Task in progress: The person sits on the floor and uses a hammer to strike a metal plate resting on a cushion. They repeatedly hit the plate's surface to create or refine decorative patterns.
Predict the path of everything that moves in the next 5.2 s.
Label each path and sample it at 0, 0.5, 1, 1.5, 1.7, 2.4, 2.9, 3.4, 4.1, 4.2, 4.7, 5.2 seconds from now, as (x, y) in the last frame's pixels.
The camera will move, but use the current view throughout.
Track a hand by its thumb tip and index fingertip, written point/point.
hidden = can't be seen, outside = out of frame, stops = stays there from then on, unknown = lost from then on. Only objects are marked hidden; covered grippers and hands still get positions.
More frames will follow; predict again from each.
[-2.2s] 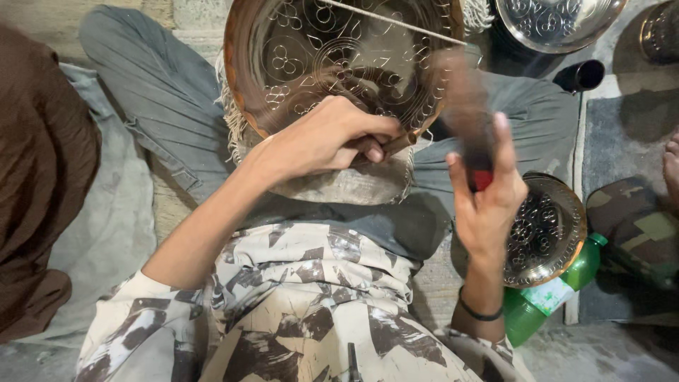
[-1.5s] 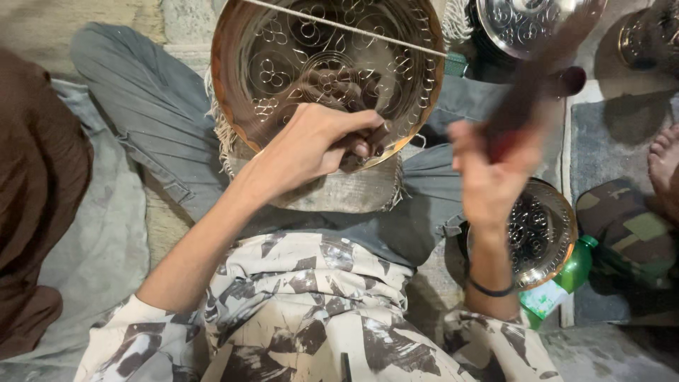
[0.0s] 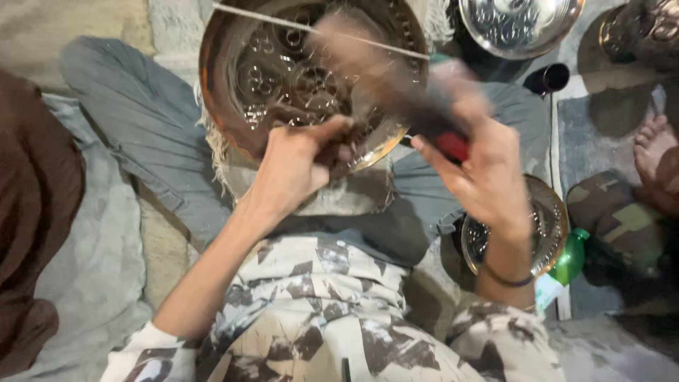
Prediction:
wooden mallet stick with red tape: (387, 85) (461, 112) (405, 145) (542, 70) (423, 88) (349, 89) (373, 101) (416, 115) (532, 104) (391, 137) (359, 114) (331, 117)
small metal chisel punch: (342, 136) (366, 147) (361, 141) (363, 144) (362, 143) (318, 134) (332, 133) (358, 146) (363, 148) (360, 151) (336, 143) (301, 144)
left hand: (329, 149)/(347, 123) (337, 162)/(368, 143) (335, 160)/(363, 142) (332, 159)/(363, 133) (332, 155)/(360, 133) (315, 151)/(318, 131) (318, 153)/(336, 119) (337, 161)/(363, 138) (332, 160)/(369, 134) (330, 158)/(365, 135) (317, 154)/(348, 130) (299, 153)/(304, 123)
right hand: (416, 142)/(438, 107) (427, 163)/(469, 118) (406, 187)/(433, 141) (466, 129)/(564, 90) (410, 138)/(433, 88) (415, 126)/(370, 68) (410, 141)/(387, 79) (416, 154)/(453, 100) (449, 160)/(536, 123) (410, 186)/(412, 135) (407, 163)/(387, 105) (416, 138)/(363, 100)

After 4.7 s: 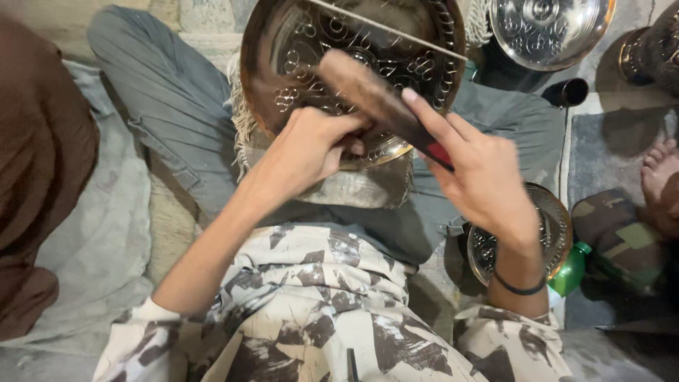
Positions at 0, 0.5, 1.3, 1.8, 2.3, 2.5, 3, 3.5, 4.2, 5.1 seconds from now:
wooden mallet stick with red tape: (384, 106) (357, 106) (501, 64) (562, 77) (464, 65) (411, 108) (451, 125) (459, 138) (415, 113) (355, 95)
small metal chisel punch: (356, 134) (322, 131) (255, 91) (372, 125) (364, 113) (359, 125) (390, 127) (394, 147) (387, 137) (341, 127)
left hand: (335, 143)/(369, 122) (319, 140)/(328, 109) (281, 109)/(272, 91) (371, 139)/(380, 106) (353, 135)/(371, 109) (349, 135)/(370, 107) (360, 144)/(393, 123) (354, 152)/(393, 140) (354, 148)/(397, 125) (332, 140)/(345, 111)
right hand: (425, 161)/(414, 99) (439, 135)/(391, 92) (462, 130)/(482, 105) (490, 117)/(535, 83) (460, 110)/(516, 46) (456, 152)/(439, 91) (448, 157)/(478, 103) (430, 171)/(466, 139) (424, 155)/(437, 117) (427, 121)/(364, 75)

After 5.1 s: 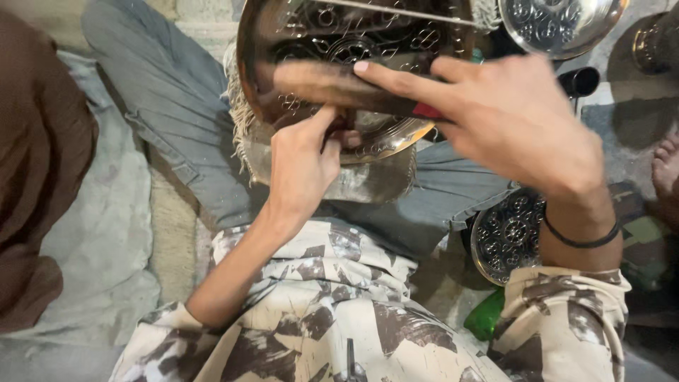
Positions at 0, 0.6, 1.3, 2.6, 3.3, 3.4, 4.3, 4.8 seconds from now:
wooden mallet stick with red tape: (355, 90) (485, 62) (513, 126) (417, 90) (361, 82) (348, 22) outside (515, 117)
small metal chisel punch: (342, 123) (371, 117) (393, 146) (359, 119) (315, 128) (317, 125) (230, 15) (367, 89)
left hand: (332, 137)/(346, 106) (345, 134)/(374, 108) (353, 150)/(385, 138) (342, 131)/(366, 107) (328, 133)/(324, 118) (330, 132)/(323, 116) (235, 35)/outside (373, 114)/(375, 75)
right hand: (430, 117)/(365, 69) (445, 116)/(474, 43) (454, 175)/(533, 138) (444, 140)/(437, 75) (450, 81)/(371, 54) (411, 69)/(370, 11) (479, 46)/(537, 17) (463, 120)/(493, 103)

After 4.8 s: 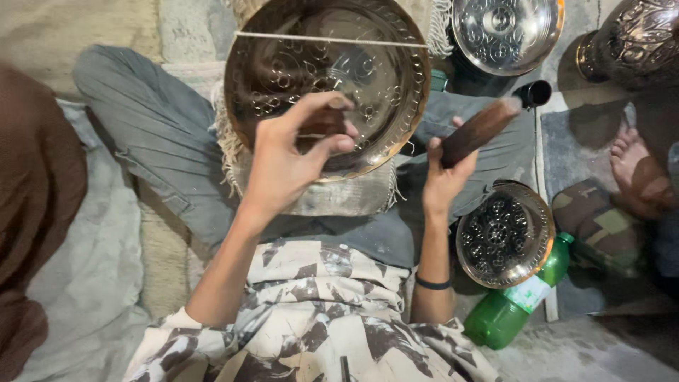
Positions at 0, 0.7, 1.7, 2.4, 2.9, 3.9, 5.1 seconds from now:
wooden mallet stick with red tape: (480, 132) (520, 75) (567, 118) (464, 109) (383, 108) (398, 97) (475, 124)
small metal chisel punch: (339, 117) (366, 125) (391, 153) (381, 135) (362, 142) (354, 138) (381, 142)
left hand: (347, 138)/(346, 104) (363, 145)/(369, 120) (367, 165)/(397, 141) (364, 148)/(388, 127) (352, 153)/(374, 130) (353, 151)/(364, 135) (367, 151)/(384, 132)
right hand: (433, 137)/(459, 121) (495, 97)/(505, 63) (477, 149)/(517, 102) (468, 138)/(505, 111) (441, 124)/(429, 82) (454, 119)/(432, 59) (453, 153)/(502, 108)

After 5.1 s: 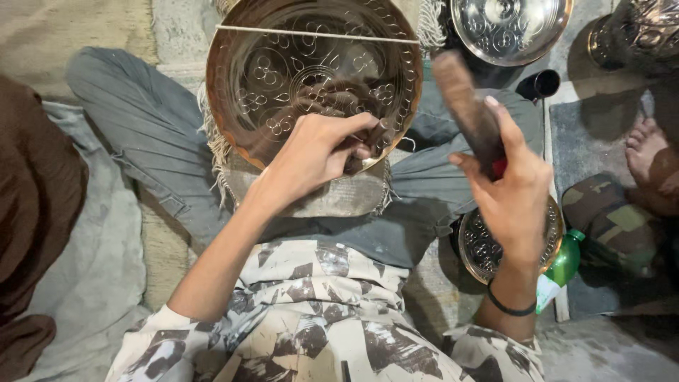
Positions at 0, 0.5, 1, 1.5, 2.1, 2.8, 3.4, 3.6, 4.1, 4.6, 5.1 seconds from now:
wooden mallet stick with red tape: (471, 115) (375, 102) (365, 105) (391, 114) (440, 146) (483, 119) (374, 108) (355, 110) (369, 105) (401, 130) (423, 149)
small metal chisel punch: (372, 136) (352, 136) (335, 132) (360, 136) (381, 160) (370, 142) (349, 140) (344, 138) (348, 138) (368, 153) (365, 145)
left hand: (358, 146)/(375, 126) (349, 151)/(359, 129) (336, 148)/(335, 134) (343, 154)/(365, 128) (343, 171)/(384, 153) (352, 150)/(374, 129) (333, 155)/(354, 122) (328, 154)/(345, 132) (327, 159)/(355, 127) (344, 162)/(369, 144) (342, 158)/(366, 141)
right hand: (449, 146)/(499, 96) (429, 125)/(420, 66) (447, 106)/(382, 66) (439, 149)/(432, 89) (440, 197)/(442, 143) (438, 160)/(466, 132) (427, 139)/(415, 74) (421, 121)/(386, 66) (422, 127)/(419, 65) (428, 154)/(447, 104) (417, 186)/(459, 142)

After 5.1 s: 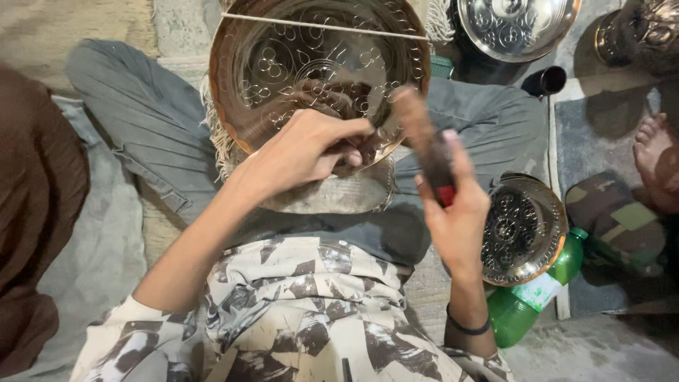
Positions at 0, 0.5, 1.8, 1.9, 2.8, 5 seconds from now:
large engraved metal plate with copper rim: (319, 72) (319, 72) (319, 72) (319, 72) (334, 93) (326, 80)
wooden mallet stick with red tape: (424, 146) (499, 140) (351, 116) (383, 83) (486, 94) outside
small metal chisel punch: (367, 142) (373, 150) (306, 152) (258, 148) (215, 128) (204, 19)
left hand: (344, 156)/(367, 138) (349, 160)/(375, 137) (320, 152)/(313, 138) (282, 145)/(275, 125) (245, 137)/(224, 126) (211, 59)/(212, 23)
right hand: (419, 183)/(461, 139) (437, 160)/(499, 124) (444, 115)/(383, 75) (436, 115)/(425, 59) (425, 123)/(451, 110) outside

